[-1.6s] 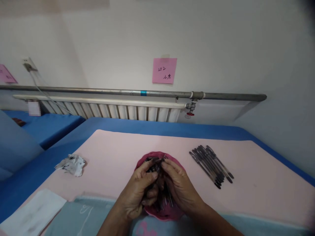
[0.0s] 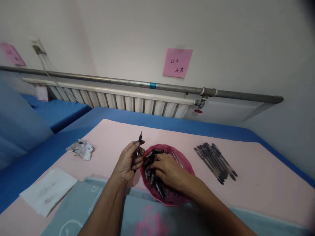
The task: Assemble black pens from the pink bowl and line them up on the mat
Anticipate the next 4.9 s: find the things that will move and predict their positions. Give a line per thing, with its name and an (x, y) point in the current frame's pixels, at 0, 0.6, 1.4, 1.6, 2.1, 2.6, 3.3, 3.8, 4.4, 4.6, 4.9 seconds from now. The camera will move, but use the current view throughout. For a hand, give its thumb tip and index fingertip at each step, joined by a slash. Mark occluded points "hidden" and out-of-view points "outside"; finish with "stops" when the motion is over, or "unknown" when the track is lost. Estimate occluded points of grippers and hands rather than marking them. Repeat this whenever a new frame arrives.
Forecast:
black pen with clear barrel: (138, 151) (141, 151) (156, 157) (156, 157) (155, 157) (156, 157) (156, 157) (156, 157) (155, 158) (143, 153) (142, 154)
small metal pen tip: hidden hidden (166, 142) (163, 146) (163, 147) (164, 147) (164, 148) (163, 147) (163, 148) (148, 138) (147, 139)
left hand: (142, 142)/(141, 144) (144, 142)/(143, 144) (159, 154)/(157, 158) (159, 154)/(158, 158) (160, 155)/(158, 158) (160, 154)/(158, 157) (161, 155)/(160, 157) (161, 155)/(159, 158) (161, 156)/(159, 158) (150, 147)/(147, 151) (148, 146)/(145, 150)
right hand: (157, 168)/(150, 170) (152, 170)/(153, 173) (168, 141)/(168, 140) (166, 145)/(165, 143) (165, 146)/(165, 137) (167, 146)/(167, 135) (164, 148)/(164, 137) (166, 146)/(165, 136) (165, 147)/(165, 138) (162, 154)/(159, 151) (163, 162)/(161, 165)

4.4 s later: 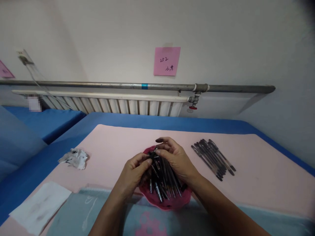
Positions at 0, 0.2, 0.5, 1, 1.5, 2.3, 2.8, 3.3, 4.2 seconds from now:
black pen with clear barrel: (148, 161) (135, 158) (134, 159) (145, 161) (148, 160) (205, 158) (202, 164) (203, 169) (203, 169)
black pen cap: hidden hidden hidden (164, 140) (158, 147) (198, 141) (191, 153) (188, 157) (188, 157)
small metal pen tip: (156, 150) (140, 142) (139, 142) hidden hidden hidden hidden hidden hidden
left hand: (153, 159)/(152, 161) (142, 151)/(140, 155) (140, 150)/(138, 154) (150, 157)/(148, 161) (151, 157)/(151, 163) (144, 151)/(152, 153) (145, 151)/(151, 153) (150, 156)/(152, 159) (153, 158)/(154, 163)
right hand: (157, 149)/(157, 140) (155, 157)/(152, 154) (158, 165)/(156, 167) (164, 142)/(164, 135) (158, 149)/(158, 141) (204, 150)/(197, 148) (192, 154)/(188, 155) (174, 175)/(167, 169) (171, 180)/(166, 180)

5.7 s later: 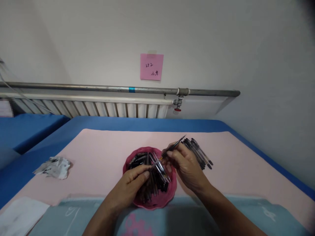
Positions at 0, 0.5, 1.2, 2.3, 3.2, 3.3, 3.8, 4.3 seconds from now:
black pen with clear barrel: (149, 170) (151, 172) (134, 166) (134, 159) (134, 159) stops
thin pen refill: (173, 147) (166, 153) hidden hidden hidden hidden hidden hidden
left hand: (150, 171)/(157, 166) (152, 172)/(157, 174) (134, 157)/(138, 154) (133, 156)/(131, 153) (135, 155)/(133, 156) (136, 156)/(132, 156) (136, 156)/(133, 155) (137, 157)/(134, 158)
right hand: (167, 151)/(168, 150) (160, 161)/(159, 159) (164, 177)/(162, 183) (152, 166)/(152, 163) (153, 167)/(150, 172) (152, 170)/(149, 168) (152, 170)/(150, 172) (151, 173)/(151, 177)

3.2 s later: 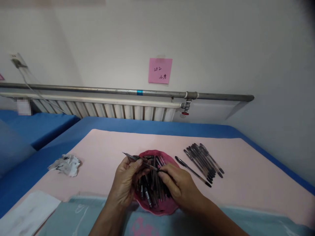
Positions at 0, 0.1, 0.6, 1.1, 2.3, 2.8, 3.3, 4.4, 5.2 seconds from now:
black pen with clear barrel: (142, 162) (142, 163) (142, 163) (142, 164) (139, 168) (155, 173) (157, 175) (155, 177) (129, 166)
black rubber pen grip: hidden hidden hidden hidden hidden (169, 156) (167, 161) (162, 166) (133, 150)
left hand: (144, 158)/(141, 158) (145, 159)/(140, 158) (144, 159)/(141, 158) (145, 160)/(142, 161) (144, 159)/(144, 157) (160, 171)/(161, 176) (163, 174)/(164, 177) (160, 175)/(162, 166) (136, 156)/(137, 155)
right hand: (161, 171)/(158, 176) (160, 174)/(157, 172) (160, 174)/(158, 177) (159, 177)/(158, 182) (169, 177)/(161, 177) (172, 156)/(171, 154) (168, 161)/(169, 157) (162, 169)/(164, 164) (171, 157)/(170, 156)

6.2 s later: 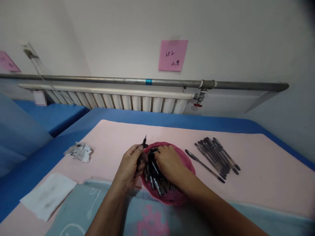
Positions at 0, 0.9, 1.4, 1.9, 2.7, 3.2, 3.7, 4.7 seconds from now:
black pen with clear barrel: (140, 156) (142, 157) (147, 156) (154, 159) stops
black rubber pen grip: (144, 142) (146, 143) (151, 146) hidden hidden hidden hidden hidden
left hand: (145, 145)/(144, 150) (148, 146)/(146, 152) (151, 149)/(150, 154) (158, 155)/(158, 159) (159, 157)/(158, 161) (160, 157)/(159, 162) (161, 156)/(159, 162) (160, 154)/(159, 160)
right hand: (158, 157)/(157, 159) (160, 156)/(158, 158) (162, 148)/(157, 147) (169, 145)/(165, 143) (166, 149)/(164, 141) (165, 150)/(163, 144) (162, 146)/(165, 149) (163, 147)/(162, 148)

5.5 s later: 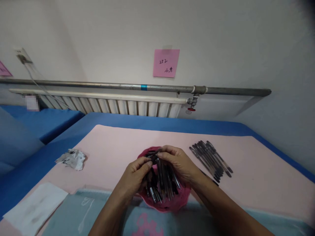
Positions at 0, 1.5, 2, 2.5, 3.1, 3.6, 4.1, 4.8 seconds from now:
black pen with clear barrel: (149, 163) (158, 169) (159, 169) (175, 158) (187, 158) (188, 159) (188, 159) hidden
clear pen barrel: hidden hidden hidden hidden hidden hidden (146, 167) (152, 163)
black pen cap: hidden (180, 150) (169, 158) (183, 143) (185, 152) (187, 158) (187, 158) hidden
left hand: (154, 160)/(153, 166) (160, 169)/(162, 172) (154, 160)/(157, 174) (149, 157)/(157, 165) (149, 157)/(151, 165) (151, 160)/(154, 161) (149, 159)/(150, 163) (155, 163)/(162, 159)
right hand: (157, 154)/(157, 153) (176, 152)/(180, 151) (167, 161)/(167, 158) (180, 151)/(178, 148) (183, 157)/(181, 161) (176, 168)/(170, 164) (161, 180)/(158, 178) (170, 155)/(171, 153)

